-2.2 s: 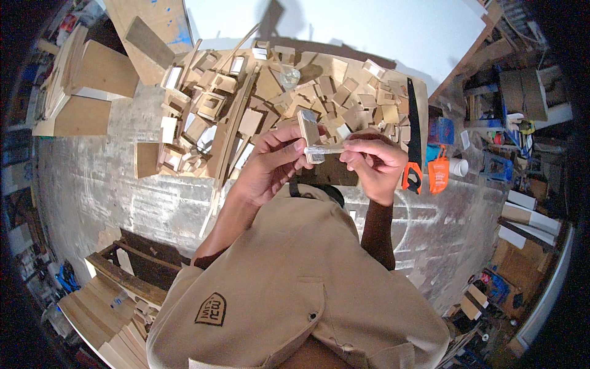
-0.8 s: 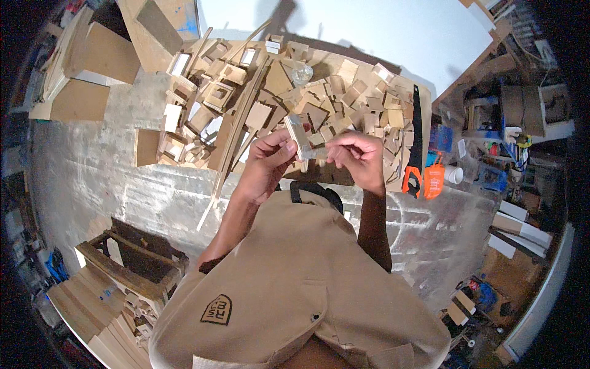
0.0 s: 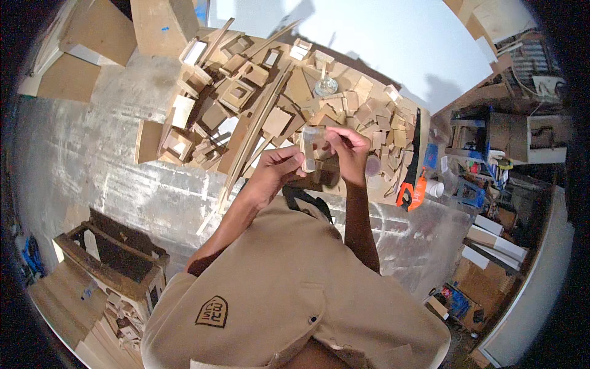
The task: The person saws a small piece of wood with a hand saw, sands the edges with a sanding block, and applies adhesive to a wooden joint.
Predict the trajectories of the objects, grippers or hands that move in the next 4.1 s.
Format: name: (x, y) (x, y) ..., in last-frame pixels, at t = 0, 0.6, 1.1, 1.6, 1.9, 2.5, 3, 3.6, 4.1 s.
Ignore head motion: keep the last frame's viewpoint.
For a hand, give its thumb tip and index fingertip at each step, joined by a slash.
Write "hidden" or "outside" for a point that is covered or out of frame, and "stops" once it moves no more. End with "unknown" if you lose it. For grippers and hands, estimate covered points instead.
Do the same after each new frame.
small rectangular wooden piece: (307, 150) (313, 151) (316, 165) (342, 179) (332, 183) (322, 183) stops
thin glue applicator stick: (319, 130) (347, 112) (338, 97) hidden hidden hidden hidden hidden hidden
left hand: (302, 155)/(312, 153) (305, 154)/(314, 152) (311, 172)/(306, 160) (339, 183)/(342, 165) (320, 190)/(315, 173) (313, 186)/(307, 181) (314, 182)/(311, 180) stops
right hand: (330, 137)/(328, 131) (349, 118)/(349, 114) (339, 103)/(344, 95) (342, 186)/(343, 178) (334, 189)/(336, 183) (326, 186)/(328, 180) (328, 185)/(331, 178) (331, 183)/(331, 180) (332, 182)/(332, 179)

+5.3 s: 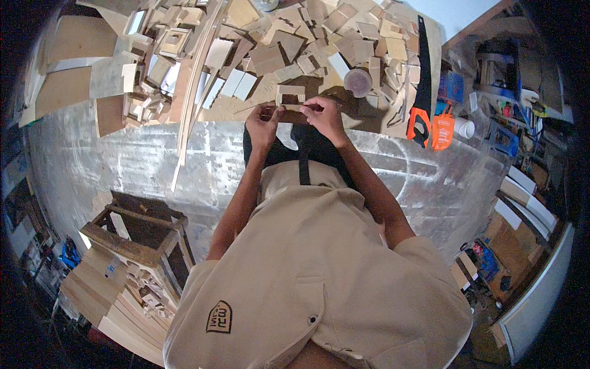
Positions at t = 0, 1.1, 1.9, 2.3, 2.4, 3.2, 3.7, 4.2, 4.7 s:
square pale wooden panel: hidden hidden (362, 103) (366, 120) (355, 118) (298, 96) stops
left hand: (280, 108)/(275, 106) (276, 105)/(270, 105) (259, 120)/(253, 121) (246, 119)/(248, 117) (247, 119)/(248, 117) (235, 137)/(236, 135) (241, 139)/(241, 135) (239, 141)/(239, 138) (237, 140)/(235, 136)
right hand: (302, 108)/(305, 104) (322, 106)/(326, 102) (358, 113)/(374, 97) (358, 130)/(373, 112) (351, 132)/(364, 111) (302, 111)/(305, 84) (304, 111)/(300, 83) (306, 109)/(301, 83) (312, 112)/(309, 79)

